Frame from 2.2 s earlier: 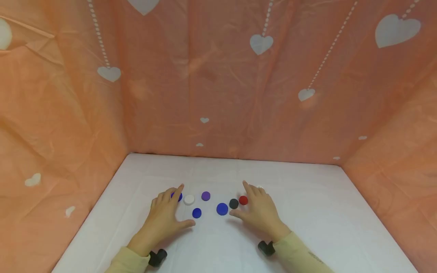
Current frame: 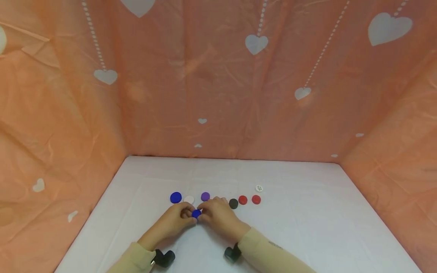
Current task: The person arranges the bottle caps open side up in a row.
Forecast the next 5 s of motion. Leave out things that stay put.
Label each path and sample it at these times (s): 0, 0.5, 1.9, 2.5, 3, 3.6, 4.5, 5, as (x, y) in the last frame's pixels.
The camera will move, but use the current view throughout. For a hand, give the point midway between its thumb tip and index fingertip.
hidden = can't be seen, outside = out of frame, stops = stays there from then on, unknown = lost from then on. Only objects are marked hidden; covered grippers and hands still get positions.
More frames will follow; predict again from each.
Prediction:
small blue bottle cap: (197, 214) (194, 214) (180, 224) stops
plain white bottle cap: (189, 199) (189, 199) (189, 199) (189, 199) (189, 199) (189, 200) (189, 207) (191, 208)
left hand: (193, 218) (190, 216) (176, 223) (177, 227) (177, 208) (183, 204) (183, 209) (185, 210)
right hand: (195, 214) (193, 214) (182, 223) (182, 227) (184, 213) (189, 203) (187, 209) (189, 211)

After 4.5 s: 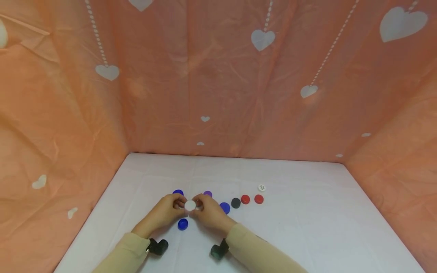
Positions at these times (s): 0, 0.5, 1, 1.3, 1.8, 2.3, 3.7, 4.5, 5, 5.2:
plain white bottle cap: (190, 206) (193, 207) (195, 206) (195, 206) (195, 205) (196, 207) (196, 220) (192, 228) stops
left hand: (185, 208) (187, 209) (189, 206) (189, 205) (188, 204) (188, 203) (188, 226) (185, 230) stops
right hand: (189, 208) (191, 210) (193, 207) (196, 207) (196, 206) (197, 206) (194, 220) (192, 228) stops

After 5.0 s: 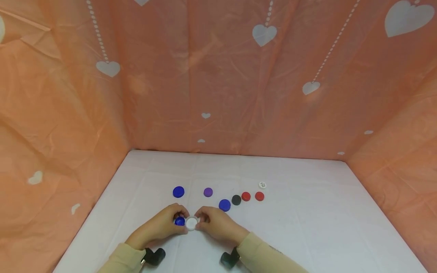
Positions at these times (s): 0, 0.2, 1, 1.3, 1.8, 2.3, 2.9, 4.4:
large blue bottle cap: (225, 205) (225, 205) (225, 205) (225, 205) (225, 205) (224, 210) (222, 204) (214, 204)
left hand: (185, 225) (186, 225) (210, 210) (216, 209) (218, 211) (217, 213) (216, 206) (207, 204)
right hand: (192, 223) (192, 223) (222, 205) (226, 205) (225, 207) (224, 211) (221, 206) (218, 204)

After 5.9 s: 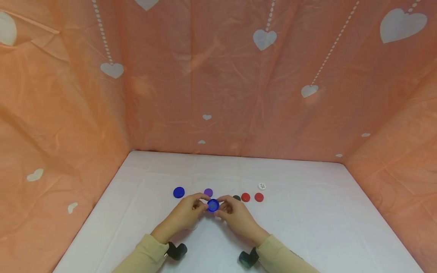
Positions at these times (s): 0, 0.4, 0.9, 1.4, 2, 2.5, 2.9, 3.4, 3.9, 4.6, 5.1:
large blue bottle cap: (213, 206) (210, 207) (207, 214) (206, 220) stops
left hand: (206, 204) (205, 208) (202, 216) (202, 223) (199, 226) (199, 226) (199, 223) (180, 196) (173, 193) (176, 198) (177, 198)
right hand: (213, 207) (211, 208) (206, 216) (205, 223) (205, 225) (203, 225) (204, 224) (193, 202) (181, 195) (180, 200) (181, 200)

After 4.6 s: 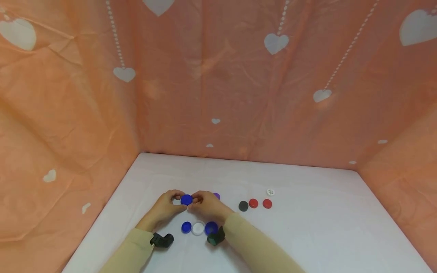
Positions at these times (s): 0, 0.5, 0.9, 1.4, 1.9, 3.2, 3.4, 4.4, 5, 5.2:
large blue bottle cap: (186, 199) (187, 200) (188, 201) (199, 200) (216, 209) (219, 209) (219, 210) (221, 211) (222, 214) (223, 216)
left hand: (183, 202) (184, 201) (185, 202) (196, 202) (212, 210) (212, 208) (212, 209) (214, 208) (217, 215) (218, 217)
right hand: (187, 204) (188, 204) (187, 204) (198, 200) (215, 209) (222, 210) (222, 210) (221, 210) (221, 215) (222, 216)

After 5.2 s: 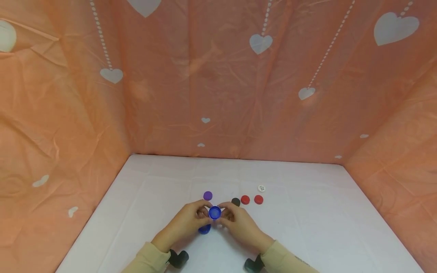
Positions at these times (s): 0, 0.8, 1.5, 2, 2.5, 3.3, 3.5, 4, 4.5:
large blue bottle cap: (215, 213) (218, 224) stops
left hand: (210, 214) (213, 226) (211, 228) (211, 228) (203, 199) stops
right hand: (214, 214) (216, 226) (215, 228) (214, 228) (209, 199) stops

